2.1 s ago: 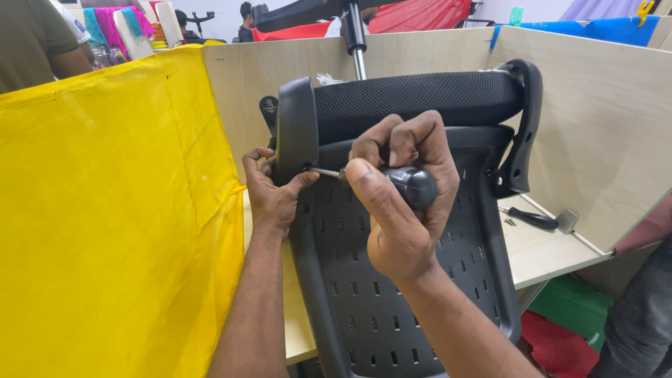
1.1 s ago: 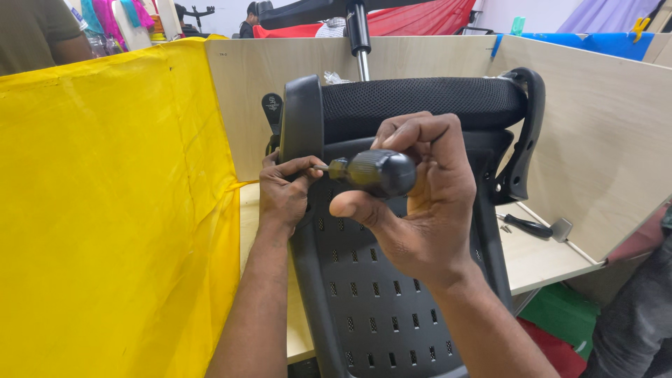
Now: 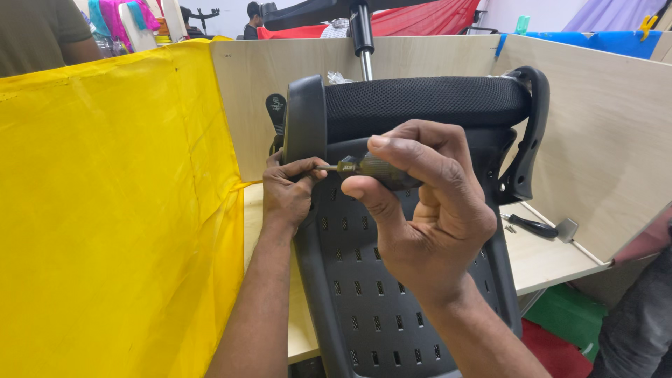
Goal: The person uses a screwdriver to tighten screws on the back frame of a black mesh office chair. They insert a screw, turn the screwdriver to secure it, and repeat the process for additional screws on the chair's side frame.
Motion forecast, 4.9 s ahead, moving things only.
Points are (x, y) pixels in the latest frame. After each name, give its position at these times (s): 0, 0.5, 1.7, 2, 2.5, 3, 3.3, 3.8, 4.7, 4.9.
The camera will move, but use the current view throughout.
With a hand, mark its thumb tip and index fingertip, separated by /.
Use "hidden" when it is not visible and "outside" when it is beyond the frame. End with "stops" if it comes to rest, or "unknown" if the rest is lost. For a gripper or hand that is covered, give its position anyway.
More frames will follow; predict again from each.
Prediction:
black-handled screwdriver: (373, 168) (387, 174) (373, 166) (363, 182) (382, 164) (379, 173) (385, 166) (403, 162) (390, 141) (380, 142)
left hand: (328, 173)/(325, 163) (327, 175)/(327, 163) (332, 179)/(327, 164) (329, 182)/(324, 166) (328, 175)/(325, 166) (325, 173)/(288, 161) stops
right hand: (350, 189)/(383, 147) (373, 212)/(417, 151) (362, 186)/(385, 141) (337, 229)/(364, 160) (380, 187)/(396, 142) (355, 199)/(394, 156) (360, 195)/(409, 151) (370, 170)/(434, 152) (372, 152)/(438, 122) (376, 150)/(423, 128)

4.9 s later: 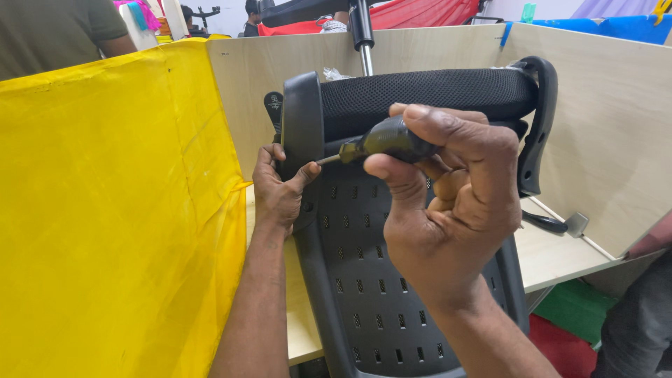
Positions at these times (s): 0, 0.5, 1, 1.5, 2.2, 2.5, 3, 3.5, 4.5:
black-handled screwdriver: (378, 143) (375, 152) (362, 154) (384, 150) (386, 151) (385, 150) (388, 154) (371, 175) (377, 174)
left hand: (321, 164)/(288, 156) (329, 171)/(290, 154) (327, 171)/(293, 157) (326, 170)/(288, 156) (327, 180)/(303, 149) (323, 179)/(304, 152) (324, 179)/(302, 152) (323, 178)/(302, 150) (319, 169)/(299, 148)
right hand: (374, 152)/(426, 127) (353, 190)/(421, 130) (355, 173)/(399, 138) (385, 159)/(435, 146) (384, 160)/(436, 144) (387, 163)/(443, 144) (384, 170)/(436, 151) (355, 207)/(413, 172) (367, 204)/(422, 175)

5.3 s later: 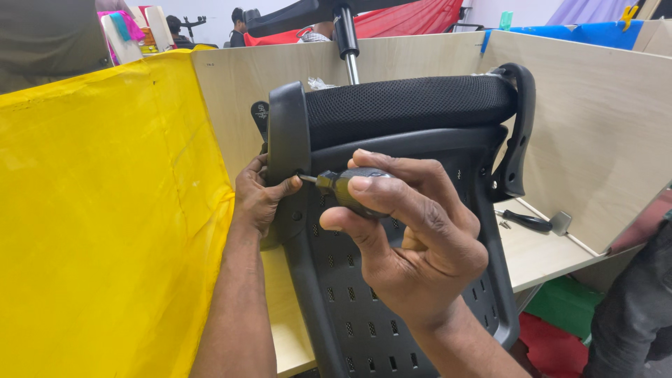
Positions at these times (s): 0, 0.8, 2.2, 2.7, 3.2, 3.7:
black-handled screwdriver: (342, 186) (343, 178) (359, 164) (335, 172) (357, 166) (349, 168)
right hand: (327, 220)/(361, 181) (321, 212)/(355, 162) (342, 222)/(368, 152) (353, 191)/(352, 159) (348, 204)/(380, 154) (350, 187)/(364, 142)

